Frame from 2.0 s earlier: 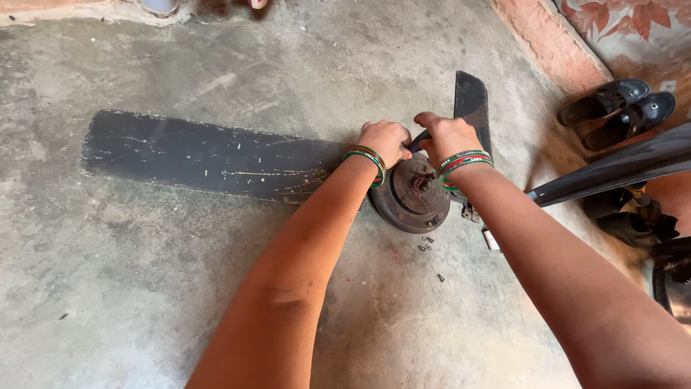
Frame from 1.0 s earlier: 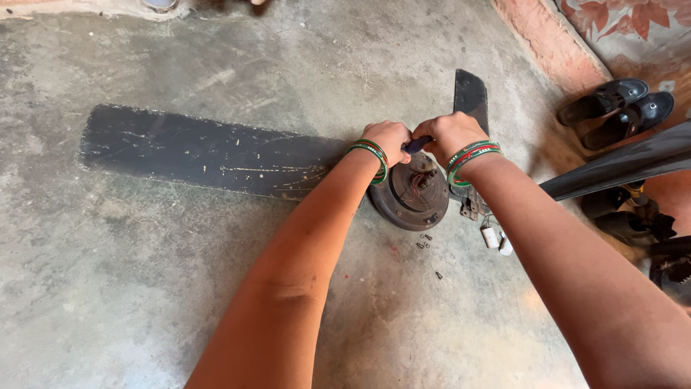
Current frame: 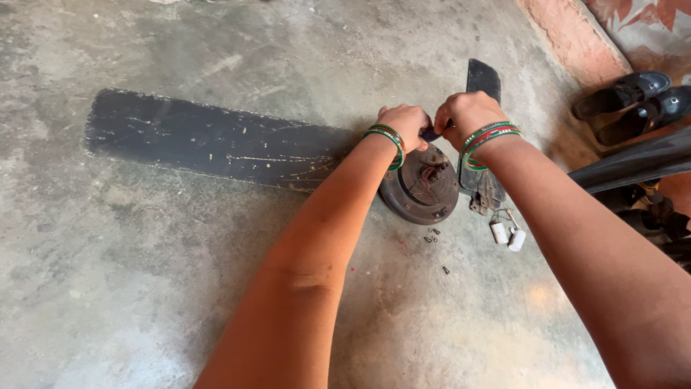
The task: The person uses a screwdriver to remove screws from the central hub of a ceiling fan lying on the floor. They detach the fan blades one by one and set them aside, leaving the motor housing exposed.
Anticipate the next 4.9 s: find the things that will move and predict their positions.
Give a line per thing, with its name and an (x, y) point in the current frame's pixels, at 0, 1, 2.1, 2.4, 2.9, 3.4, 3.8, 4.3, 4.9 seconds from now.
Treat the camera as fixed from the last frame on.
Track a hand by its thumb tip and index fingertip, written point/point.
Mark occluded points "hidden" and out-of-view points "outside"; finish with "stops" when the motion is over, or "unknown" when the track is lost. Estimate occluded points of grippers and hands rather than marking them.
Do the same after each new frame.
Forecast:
right hand: (450, 133)/(439, 129) (451, 137)/(448, 124) (447, 133)/(439, 120) (435, 118)/(451, 132) (431, 124)/(445, 123) (432, 129)/(434, 122) (440, 138)/(431, 124) (432, 120)/(445, 125) (440, 135)/(433, 122)

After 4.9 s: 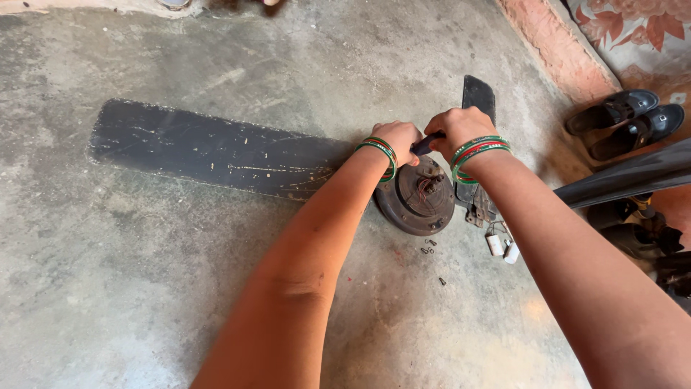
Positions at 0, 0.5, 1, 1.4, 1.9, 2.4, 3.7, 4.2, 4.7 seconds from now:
right hand: (435, 146)/(428, 134) (432, 141)/(445, 145) (439, 139)/(432, 134) (432, 136)/(440, 130) (427, 141)/(435, 139) (439, 149)/(425, 141) (442, 141)/(429, 136) (428, 139)/(431, 133) (436, 150)/(426, 135)

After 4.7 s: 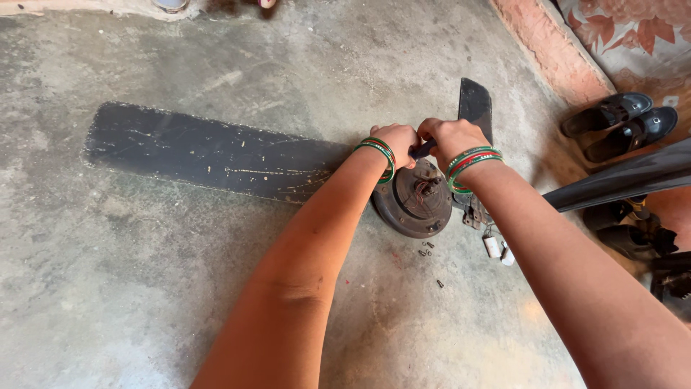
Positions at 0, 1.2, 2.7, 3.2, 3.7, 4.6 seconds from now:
right hand: (434, 153)/(424, 137) (424, 158)/(429, 140) (441, 146)/(438, 136) (436, 137)/(451, 142) (442, 142)/(430, 135) (444, 139)/(436, 134)

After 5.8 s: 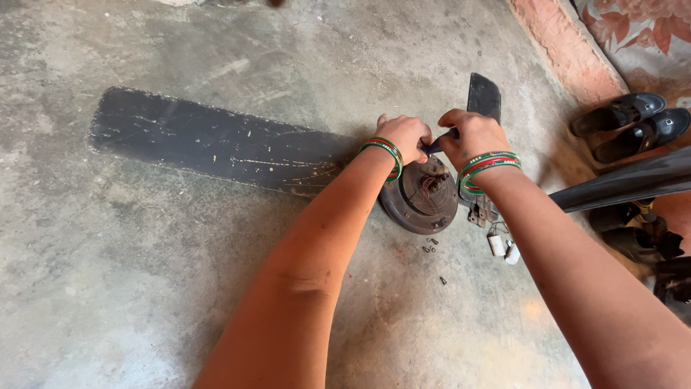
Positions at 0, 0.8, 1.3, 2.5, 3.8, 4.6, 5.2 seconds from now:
blue-handled screwdriver: (434, 147) (439, 147) (439, 151) (407, 117) (440, 154) (452, 189) (447, 184)
small dark screw: (443, 280) (443, 280) (443, 280) (443, 280) (443, 280) (425, 283) hidden
left hand: (422, 162)/(428, 147) (425, 166)/(433, 152) (431, 169)/(430, 148) (402, 137)/(401, 122) (437, 175)/(433, 166) (443, 211)/(452, 199) (440, 205)/(449, 194)
right hand: (448, 138)/(443, 124) (459, 147)/(446, 138) (448, 141)/(460, 139) (434, 151)/(428, 136) (434, 223)/(439, 222) (422, 282)/(432, 279) (410, 251)/(413, 240)

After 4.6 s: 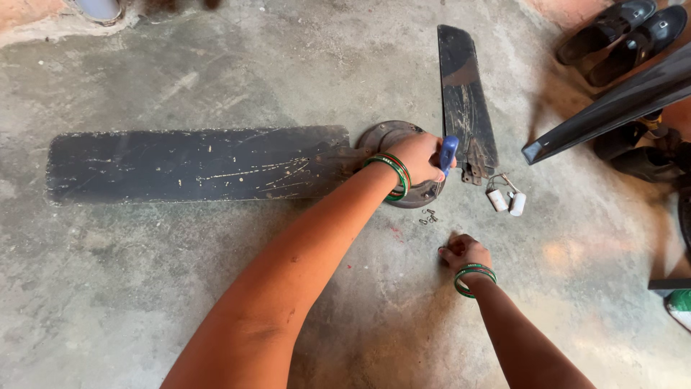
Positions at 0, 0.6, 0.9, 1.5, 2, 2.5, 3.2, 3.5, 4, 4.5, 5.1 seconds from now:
blue-handled screwdriver: (447, 156) (441, 152) (436, 152) (448, 161) (424, 138) (434, 135) (428, 159) (422, 161) (422, 161) (415, 159) (409, 157)
bunch of small screws and washers: (429, 216) (427, 219) (442, 220) (466, 229) stops
left hand: (443, 180)/(450, 166) (439, 176)/(445, 162) (436, 178)/(442, 164) (447, 182)/(456, 168) (424, 160)/(435, 144) (433, 159)/(425, 146) (363, 211)/(378, 170) (367, 207)/(375, 177) (365, 201)/(374, 180) (365, 191)/(373, 175) (361, 188)/(368, 176)
right hand: (443, 251)/(452, 246) (422, 225)/(423, 212) (442, 226)/(437, 222) (467, 242)/(469, 235) (469, 221)/(472, 218) (428, 144)/(439, 131) (445, 165)/(434, 152) (437, 166)/(429, 152) (437, 161)/(434, 158) (429, 155)/(427, 158) (415, 149)/(424, 153)

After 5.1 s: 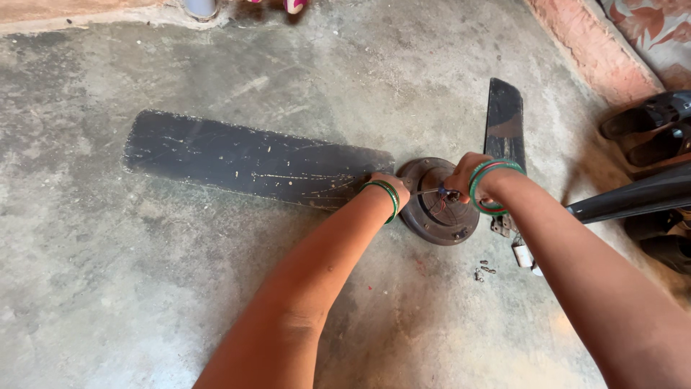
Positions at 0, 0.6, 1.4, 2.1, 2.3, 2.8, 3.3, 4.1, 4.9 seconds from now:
blue-handled screwdriver: (442, 191) (437, 201) (447, 198) (438, 189) (434, 186) (430, 181) (435, 215) (447, 196) (439, 184)
right hand: (449, 185)/(456, 191) (453, 210)/(458, 211) (455, 202)/(456, 195) (447, 190)/(452, 185) (442, 187)/(451, 186) (437, 185)/(448, 177) (453, 219)/(451, 213) (454, 206)/(462, 202) (433, 184)/(455, 189)

